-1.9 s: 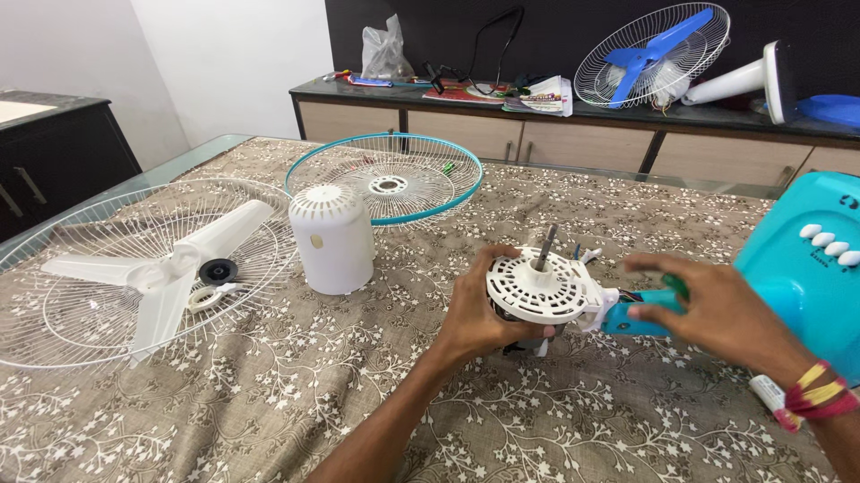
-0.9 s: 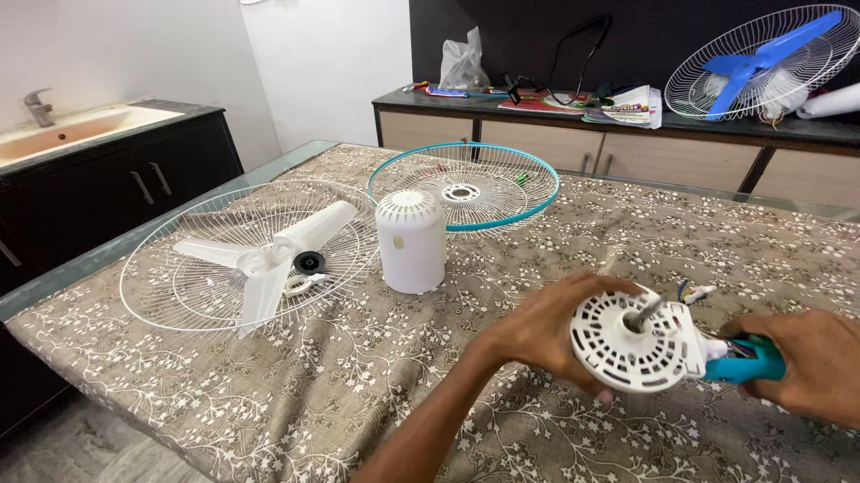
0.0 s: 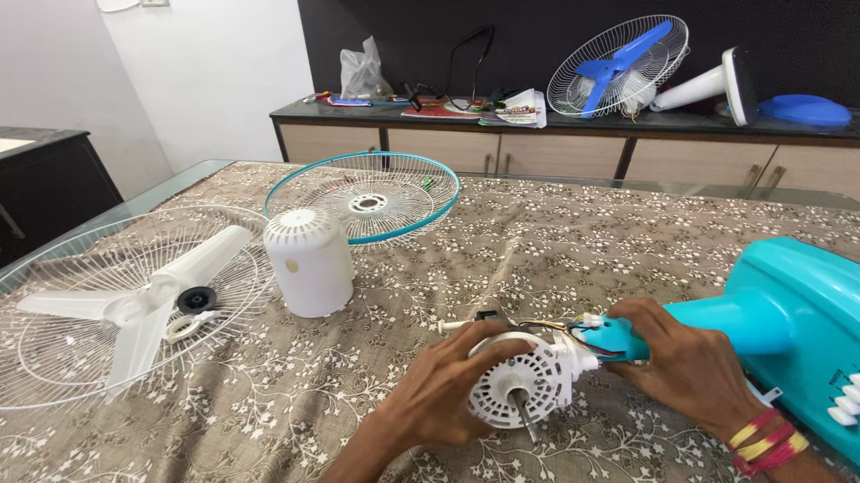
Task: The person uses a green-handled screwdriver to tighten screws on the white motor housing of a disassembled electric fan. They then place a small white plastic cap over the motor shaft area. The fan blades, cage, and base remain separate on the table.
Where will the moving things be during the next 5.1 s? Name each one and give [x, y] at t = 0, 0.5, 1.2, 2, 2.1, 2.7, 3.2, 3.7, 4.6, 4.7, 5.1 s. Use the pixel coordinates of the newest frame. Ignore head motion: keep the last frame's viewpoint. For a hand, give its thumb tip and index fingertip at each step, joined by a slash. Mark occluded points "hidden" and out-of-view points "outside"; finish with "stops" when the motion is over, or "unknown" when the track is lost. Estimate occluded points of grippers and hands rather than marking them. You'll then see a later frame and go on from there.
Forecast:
green-handled screwdriver: [619, 368] [618, 403] [615, 431] [611, 465] stops
small white plastic cap: [206, 317] [206, 317] [282, 292] [387, 258] [462, 275] [608, 304] [622, 284] [613, 290] [609, 316] stops
left hand: [495, 439]/[526, 348] [476, 378]/[490, 323] [219, 283]/[217, 274] [397, 265]/[390, 249] [467, 288]/[466, 269] [605, 313]/[615, 280] [612, 283]/[594, 253] [579, 324]/[584, 311] [579, 325]/[585, 318] [585, 323]/[588, 315] [587, 329]/[602, 307]
right hand: [602, 366]/[617, 310] [600, 429]/[610, 406] [597, 444]/[596, 435] [622, 376]/[632, 365] [637, 365]/[650, 352] [650, 342]/[668, 306] [612, 304]/[597, 274] [606, 304]/[589, 283] [618, 316]/[598, 303] [620, 317]/[601, 302] [613, 328]/[612, 300]

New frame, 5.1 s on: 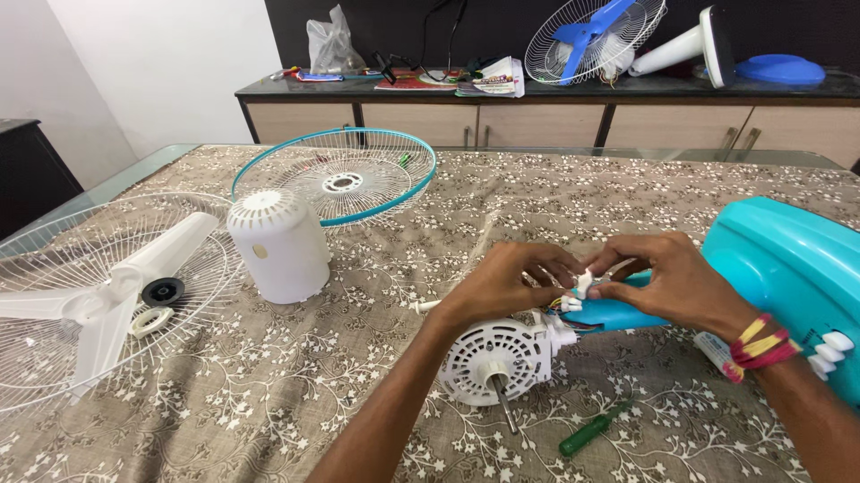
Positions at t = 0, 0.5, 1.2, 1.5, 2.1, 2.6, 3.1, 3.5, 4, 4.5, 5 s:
left hand: [564, 298]/[579, 275] [558, 295]/[567, 290] [557, 292]/[555, 286] [556, 296]/[562, 283] [556, 297]/[559, 282] [558, 300]/[564, 273] [569, 283]/[569, 267] [569, 300]/[568, 280] [564, 327]/[563, 291] [553, 273]/[540, 305] [542, 323]/[521, 308]
right hand: [590, 295]/[589, 267] [594, 282]/[601, 281] [590, 294]/[565, 281] [578, 297]/[577, 279] [571, 303]/[568, 271] [572, 293]/[588, 269] [577, 292]/[566, 254] [568, 291]/[576, 276] [568, 288]/[569, 265] [563, 285]/[563, 279] [568, 280]/[562, 279]

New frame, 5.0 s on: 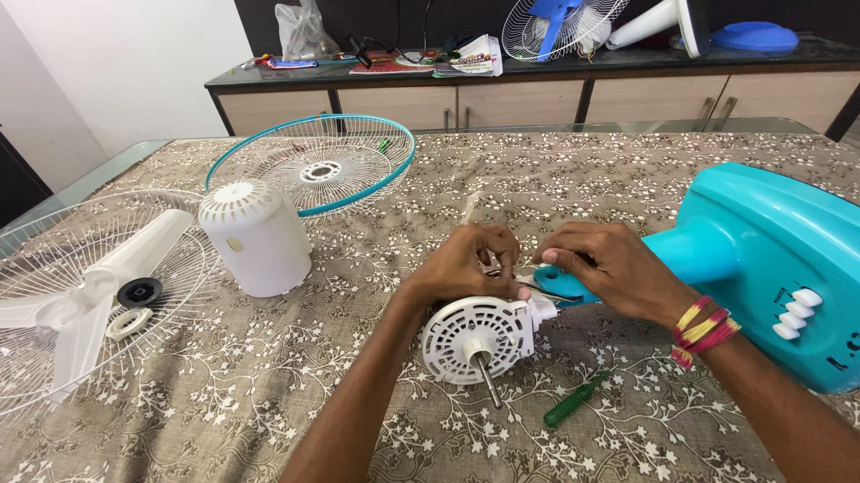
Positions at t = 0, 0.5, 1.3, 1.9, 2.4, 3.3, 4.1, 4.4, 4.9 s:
left hand: [523, 299]/[502, 286] [497, 304]/[518, 293] [513, 288]/[521, 291] [521, 263]/[528, 255] [556, 281]/[548, 263] [545, 261]/[530, 264] [536, 281]/[529, 266] [534, 280]/[535, 274] [541, 276]/[538, 267]
right hand: [546, 255]/[541, 255] [545, 254]/[543, 254] [547, 252]/[551, 258] [567, 265]/[537, 251] [557, 269]/[558, 248] [579, 254]/[576, 249] [563, 290]/[541, 256] [550, 281]/[554, 242] [560, 268]/[551, 243]

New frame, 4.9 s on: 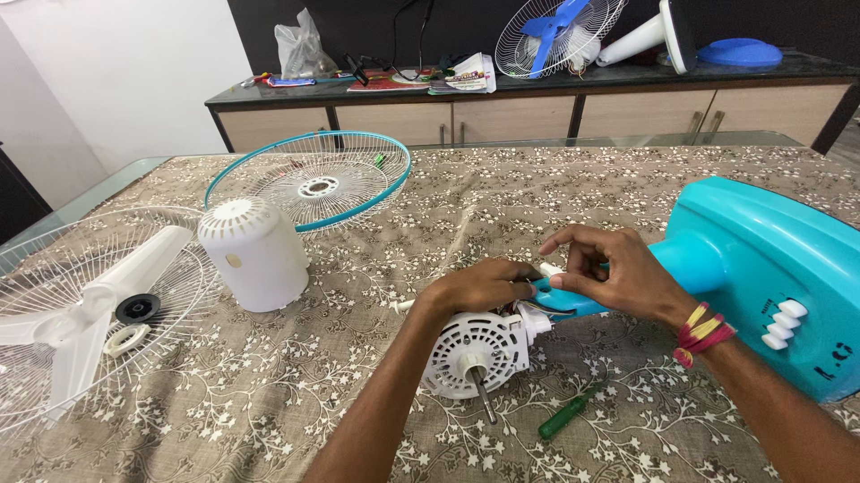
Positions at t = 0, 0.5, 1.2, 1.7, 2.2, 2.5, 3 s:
right hand: [554, 282]/[545, 256] [544, 289]/[542, 259] [544, 291]/[546, 266] [565, 280]/[539, 244] [539, 290]/[547, 264] [556, 297]/[536, 264] [544, 291]/[589, 281]

